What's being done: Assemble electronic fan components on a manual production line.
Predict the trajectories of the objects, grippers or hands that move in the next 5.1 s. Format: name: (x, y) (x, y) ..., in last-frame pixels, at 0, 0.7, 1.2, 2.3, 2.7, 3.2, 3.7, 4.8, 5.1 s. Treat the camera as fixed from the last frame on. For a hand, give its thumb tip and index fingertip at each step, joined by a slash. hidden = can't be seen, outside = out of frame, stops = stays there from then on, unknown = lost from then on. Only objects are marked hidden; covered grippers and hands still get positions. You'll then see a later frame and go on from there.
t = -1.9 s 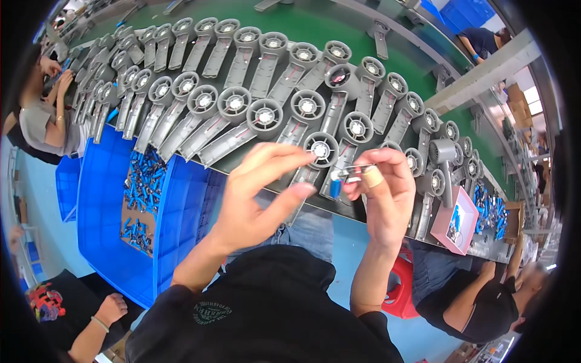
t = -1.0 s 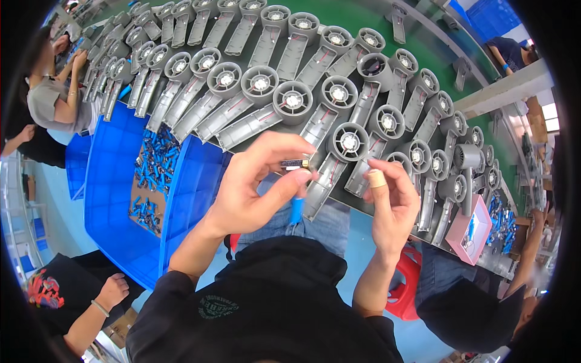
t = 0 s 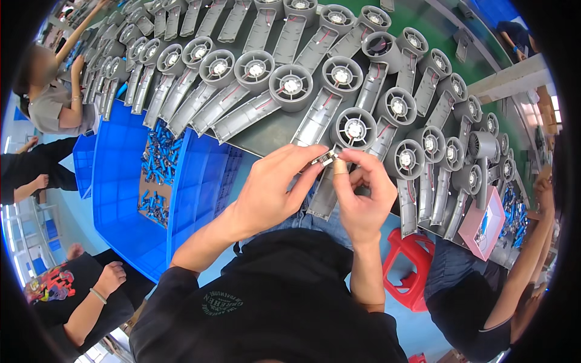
gray fan housing: (341, 154) (341, 154) (341, 154) (341, 157) (372, 86) outside outside stops
circuit board with blue battery: (325, 160) (327, 159) (329, 159) (319, 155) (211, 108) outside outside stops
gray fan housing: hidden hidden hidden hidden outside outside outside (335, 153) (346, 160)
circuit board with blue battery: hidden hidden hidden hidden hidden hidden hidden (505, 222) (456, 207)
left hand: (315, 168)/(325, 145) (313, 168)/(328, 145) (314, 169)/(328, 147) (316, 168)/(330, 150) (311, 53)/(337, 55) outside outside (346, 150)/(345, 106) (368, 189)/(400, 162)
right hand: (338, 165)/(345, 155) (337, 161)/(345, 152) (334, 162)/(342, 155) (342, 190)/(351, 198) (382, 156)/(377, 178) outside (366, 0)/(380, 11) (504, 232)/(506, 222) (470, 223)/(484, 199)

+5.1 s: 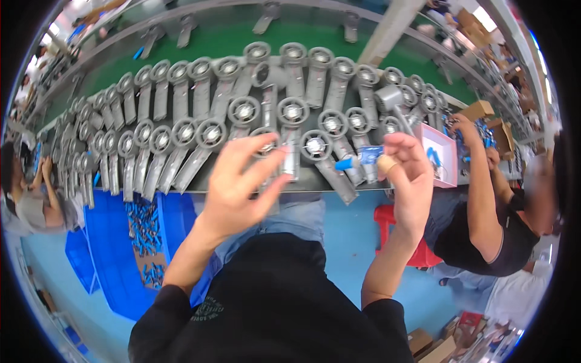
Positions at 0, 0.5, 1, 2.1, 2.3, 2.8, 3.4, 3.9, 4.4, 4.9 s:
gray fan housing: (266, 162) (266, 162) (266, 162) (266, 162) (266, 162) (266, 162) (266, 162) (266, 178) (237, 17) (223, 19)
circuit board with blue battery: (361, 158) (289, 173) (243, 183) (250, 172) (250, 172) (250, 174) (247, 175) (238, 168) (212, 37) (210, 29)
gray fan housing: (186, 30) (186, 30) (186, 30) (186, 30) (186, 30) (186, 30) (186, 30) (186, 30) (186, 30) (132, 42)
left hand: (281, 178)/(285, 150) (244, 191)/(248, 179) (261, 185)/(259, 179) (252, 185)/(254, 163) (253, 186)/(255, 165) (252, 187)/(257, 166) (251, 185)/(258, 165) (251, 172)/(258, 158) (233, 22)/(234, 29) (132, 60)/(125, 60)
right hand: (381, 162)/(385, 139) (294, 183)/(292, 176) (271, 180)/(268, 173) (268, 175)/(268, 168) (268, 175)/(269, 168) (268, 174)/(270, 169) (266, 175)/(266, 170) (289, 212)/(292, 217) (250, 28)/(259, 37) (271, 40)/(282, 39)

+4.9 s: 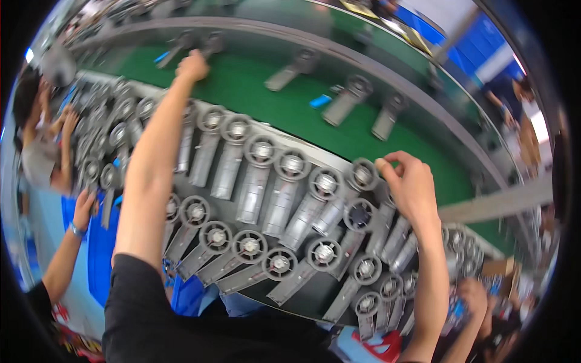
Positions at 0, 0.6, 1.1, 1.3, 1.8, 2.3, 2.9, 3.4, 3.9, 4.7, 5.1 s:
gray fan housing: (210, 46) (285, 190) (316, 305) (318, 296) (321, 301) (324, 308) stops
circuit board with blue battery: hidden hidden (448, 302) (458, 301) (472, 300) (484, 296) (348, 295) (308, 296) (301, 289) (307, 287) (306, 287)
left hand: (201, 61)/(194, 55) (211, 216)/(208, 190) (284, 321)/(293, 311) (295, 313)/(299, 298) (290, 311)/(294, 299) (291, 312)/(295, 304) (333, 332)/(346, 331) (302, 308)/(306, 304) (299, 304)/(307, 289) (299, 301)/(309, 292) (298, 304)/(310, 292)
right hand: (383, 163)/(391, 162) (434, 322)/(431, 322) (448, 310)/(453, 309) (466, 316)/(465, 312) (483, 319)/(484, 311) (488, 316)/(486, 308) (358, 330)/(353, 313) (320, 309)/(321, 304) (315, 300)/(317, 295) stops

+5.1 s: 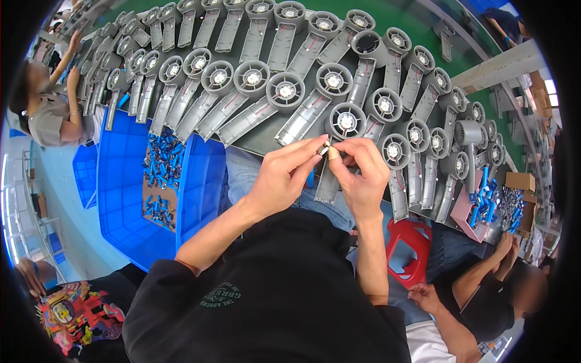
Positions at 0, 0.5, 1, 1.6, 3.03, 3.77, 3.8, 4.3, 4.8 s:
gray fan housing: (339, 148) (339, 148) (337, 145) outside outside outside outside hidden hidden
circuit board with blue battery: (323, 150) (319, 160) (323, 153) outside outside outside outside hidden hidden
gray fan housing: hidden hidden hidden hidden (310, 131) (337, 149) stops
circuit board with blue battery: hidden hidden hidden hidden (472, 206) (432, 198) (419, 201) (304, 145) (315, 152)
left hand: (315, 159)/(327, 138) (313, 160)/(328, 143) (317, 161)/(328, 140) outside (276, 185)/(289, 163) (335, 181)/(345, 157) (340, 183)/(352, 153) (311, 157)/(320, 133) (335, 151)/(333, 150)
right hand: (334, 152)/(338, 145) (333, 151)/(338, 146) (337, 189)/(342, 194) outside/(354, 5) (476, 204)/(481, 202) (471, 212)/(470, 190) (456, 207)/(453, 185) (364, 162)/(365, 151) (340, 159)/(344, 144)

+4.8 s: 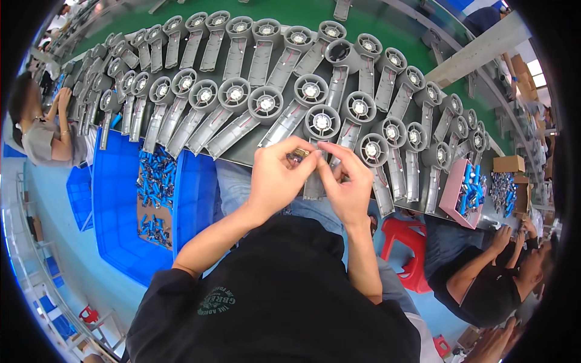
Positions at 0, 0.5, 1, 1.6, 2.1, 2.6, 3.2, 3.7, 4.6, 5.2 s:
gray fan housing: (319, 145) (319, 145) (319, 145) (319, 145) (319, 145) (319, 145) (319, 145) (319, 145) outside outside
circuit board with blue battery: (298, 157) (292, 148) (302, 159) (306, 166) (303, 165) (302, 165) (301, 169) (297, 165) outside outside
left hand: (317, 154)/(315, 153) (293, 157)/(296, 138) (300, 164)/(306, 143) (301, 170)/(313, 149) (300, 168)/(307, 146) (294, 165)/(306, 147) (297, 166)/(308, 147) (294, 161)/(306, 144) outside (143, 19)/(138, 15)
right hand: (323, 161)/(325, 147) (317, 152)/(321, 144) (315, 157)/(314, 151) (319, 158)/(318, 156) (317, 157)/(321, 152) (317, 156)/(319, 151) (318, 158)/(319, 152) (328, 176)/(337, 180) (338, 14)/(342, 26) (379, 23)/(386, 31)

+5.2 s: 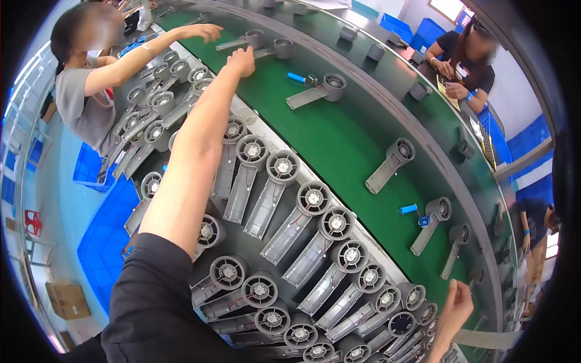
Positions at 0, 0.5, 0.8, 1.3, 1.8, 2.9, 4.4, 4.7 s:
gray fan housing: (271, 50) (326, 56) outside outside outside outside stops
left hand: (250, 63)/(248, 51) (221, 63)/(234, 46) outside outside outside outside outside/(328, 359) outside
right hand: (452, 283)/(450, 287) outside outside outside unknown

